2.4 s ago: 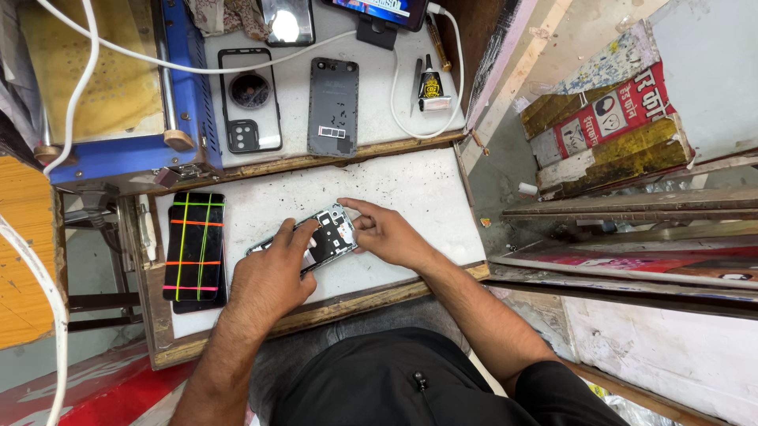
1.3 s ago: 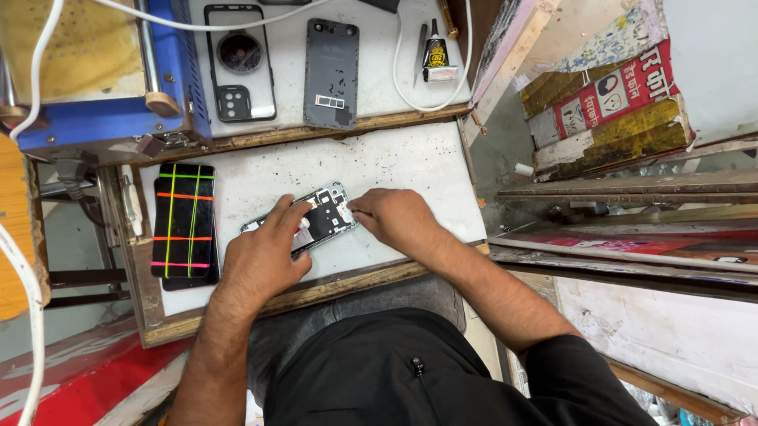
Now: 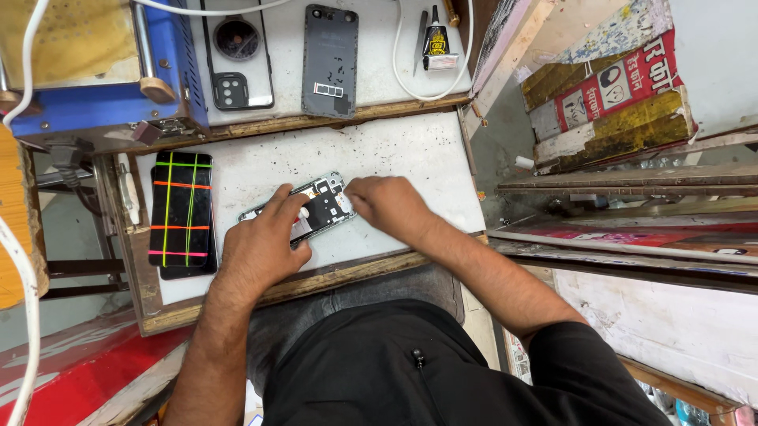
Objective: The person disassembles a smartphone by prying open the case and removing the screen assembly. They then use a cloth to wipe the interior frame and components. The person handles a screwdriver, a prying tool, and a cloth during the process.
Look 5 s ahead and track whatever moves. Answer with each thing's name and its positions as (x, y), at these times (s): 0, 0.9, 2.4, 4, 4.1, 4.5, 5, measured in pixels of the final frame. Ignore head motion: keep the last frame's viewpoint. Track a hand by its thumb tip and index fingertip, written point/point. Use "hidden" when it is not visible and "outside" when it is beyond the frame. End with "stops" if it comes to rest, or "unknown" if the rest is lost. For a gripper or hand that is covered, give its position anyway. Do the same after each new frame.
opened smartphone with exposed internals: (301, 213) (296, 214) (258, 220) stops
small red screwdriver: (302, 214) (302, 215) (322, 196) hidden hidden (344, 191) (341, 191)
left hand: (304, 247)/(300, 196) (304, 249)/(302, 196) (336, 197)/(312, 169) (352, 200)/(350, 180) (351, 201)/(357, 182) (351, 199)/(343, 180) (350, 200)/(337, 183)
right hand: (352, 197)/(350, 193) (357, 209)/(360, 202) (353, 193)/(346, 186) outside/(453, 411) unknown

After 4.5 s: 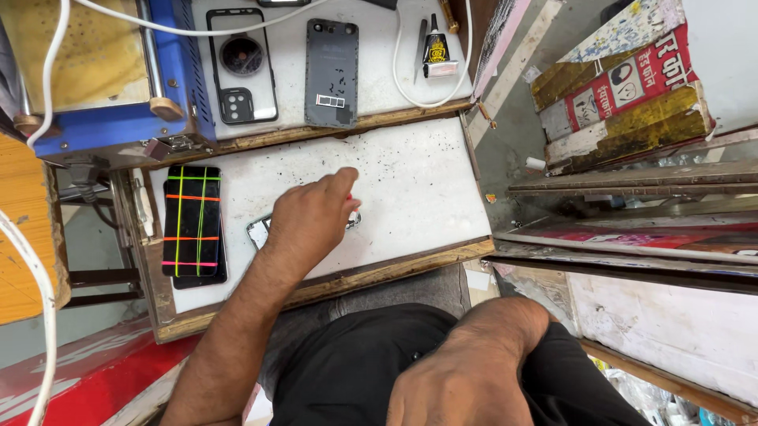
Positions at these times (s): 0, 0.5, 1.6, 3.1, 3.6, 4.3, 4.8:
opened smartphone with exposed internals: (262, 231) (262, 231) (262, 231) (316, 219) (320, 217) (277, 224) (277, 224)
small red screwdriver: (349, 199) (346, 198) (342, 207) (292, 204) (299, 207) (333, 205) (342, 209)
left hand: (357, 206)/(348, 187) (356, 207)/(343, 191) (345, 215)/(342, 186) (300, 202)/(276, 183) (310, 205)/(283, 182) (345, 209)/(326, 180) (351, 215)/(345, 187)
right hand: outside/(473, 418) (403, 285)/(399, 290) (362, 221)/(363, 210) (361, 218)/(361, 209) (360, 210)/(359, 201) (372, 208)/(366, 202) (373, 208)/(368, 203)

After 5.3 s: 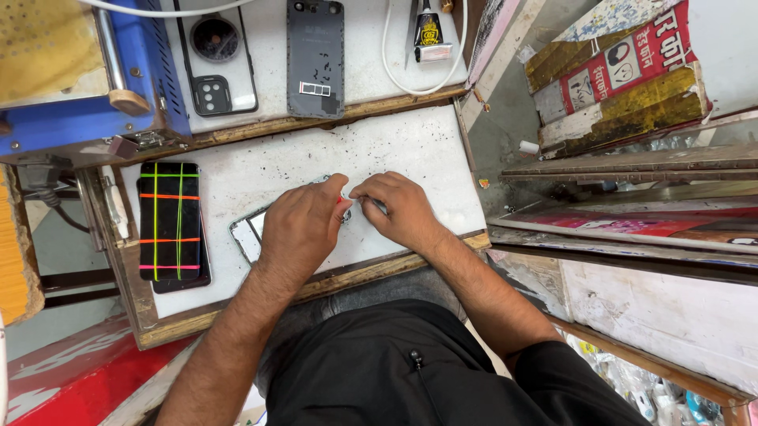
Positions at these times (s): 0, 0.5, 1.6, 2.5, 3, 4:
small red screwdriver: (340, 200) (333, 197) hidden (243, 208) (250, 210) (296, 214)
left hand: (352, 205)/(341, 177) (347, 202)/(334, 174) (349, 203)/(349, 179) (256, 203)/(220, 189) (259, 206)/(227, 189) (329, 215)/(321, 206)
right hand: (365, 201)/(357, 196) (363, 201)/(354, 196) (356, 211)/(354, 192) (355, 202)/(355, 193) (348, 198)/(348, 193) (337, 207)/(337, 218)

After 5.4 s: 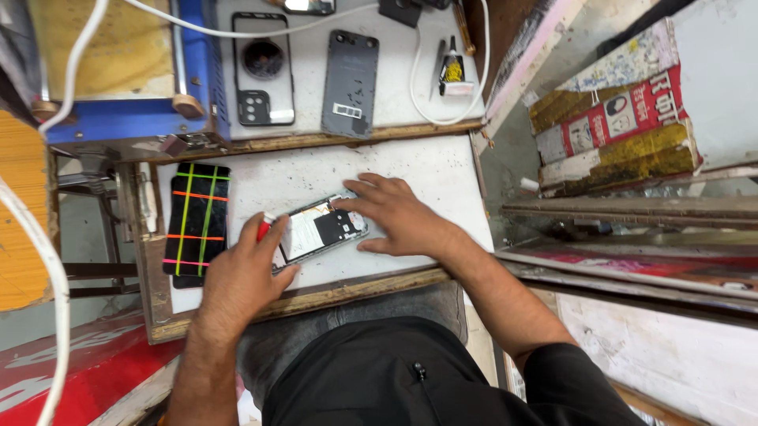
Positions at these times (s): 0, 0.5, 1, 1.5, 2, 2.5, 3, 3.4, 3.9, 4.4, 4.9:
opened smartphone with exposed internals: (317, 230) (330, 229) (345, 213) (347, 207) (349, 203) (353, 205) (338, 204) (333, 211) (331, 212) (387, 196) (365, 204)
small red screwdriver: (264, 228) (274, 216) (262, 208) stops
left hand: (299, 274)/(281, 214) (308, 260)/(294, 210) (332, 258)/(328, 211) (318, 261)/(329, 222) (311, 253)/(323, 225) (314, 244)/(323, 219) (377, 210)/(381, 186) (380, 212)/(379, 179) (381, 209)/(380, 178) (383, 214)/(371, 180) (360, 244)/(349, 188)
right hand: (360, 246)/(337, 200) (372, 248)/(367, 205) (377, 226)/(386, 183) (382, 199)/(381, 167) (358, 218)/(377, 171) (356, 220)/(376, 170) (353, 223)/(376, 160) (352, 213)/(377, 158) (351, 213)/(375, 156) (354, 227)/(375, 156) (382, 215)/(384, 150)

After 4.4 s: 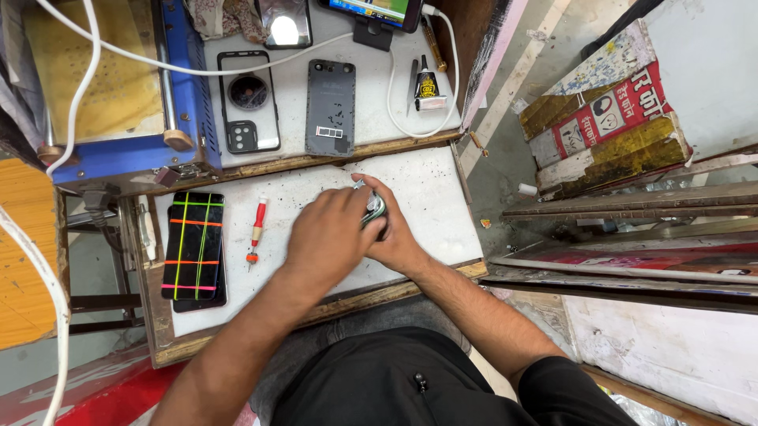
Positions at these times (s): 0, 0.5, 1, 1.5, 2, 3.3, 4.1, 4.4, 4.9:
opened smartphone with exposed internals: (370, 208) (352, 218) (357, 219) (358, 219) (357, 218) (357, 221) (364, 242) (358, 249) (353, 252)
small red screwdriver: (257, 231) (257, 231) (257, 231) (257, 231) (257, 231) (257, 231) (264, 212) (260, 212) (309, 204)
left hand: (376, 227)/(361, 196) (356, 258)/(340, 205) (372, 254)/(358, 208) (366, 250)/(357, 208) (364, 249)/(355, 207) (366, 255)/(348, 207) (279, 229)/(259, 204) (274, 219)/(254, 181) (325, 206)/(302, 182)
right hand: (348, 242)/(364, 173) (373, 228)/(372, 166) (388, 207)/(376, 178) (388, 207)/(383, 184) (389, 203)/(382, 185) (389, 206)/(379, 189) (389, 189)/(350, 182) (388, 196)/(355, 182) (377, 202)/(349, 194)

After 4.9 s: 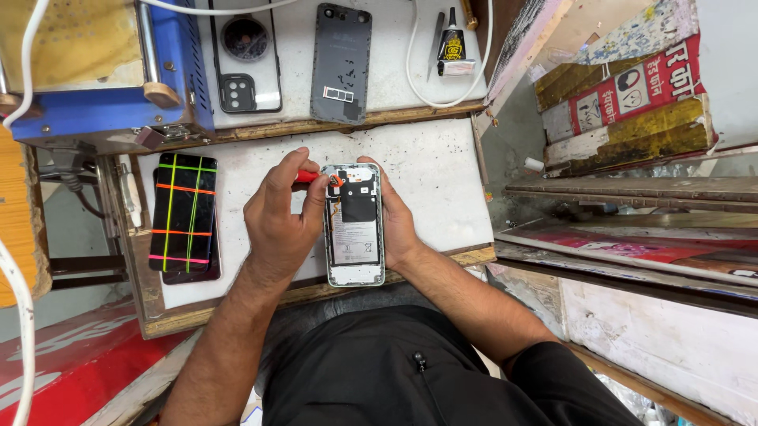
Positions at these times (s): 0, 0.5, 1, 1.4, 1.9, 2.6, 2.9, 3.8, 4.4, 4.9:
opened smartphone with exposed internals: (354, 225) (353, 224) (355, 224) (354, 223) (353, 222) (351, 223) (352, 223) (351, 223) (351, 221) (360, 209)
small red screwdriver: (313, 178) (313, 176) (327, 177) (335, 175) (334, 172) (326, 169) (327, 167) (288, 79) (321, 32) (349, 237)
left hand: (328, 178)/(305, 151) (328, 177)/(306, 151) (334, 180)/(327, 151) (343, 179)/(332, 155) (338, 175)/(331, 146) (336, 174)/(326, 143) (337, 174)/(325, 138) (305, 82)/(281, 45) (330, 32)/(332, 28) (376, 265)/(337, 218)
right hand: (383, 174)/(353, 162) (380, 174)/(351, 164) (377, 169)/(341, 172) (374, 167)/(341, 177) (373, 165)/(339, 170) (370, 164)/(335, 173) (373, 167)/(340, 170) (374, 164)/(328, 172) (372, 164)/(323, 176) (394, 162)/(346, 157)

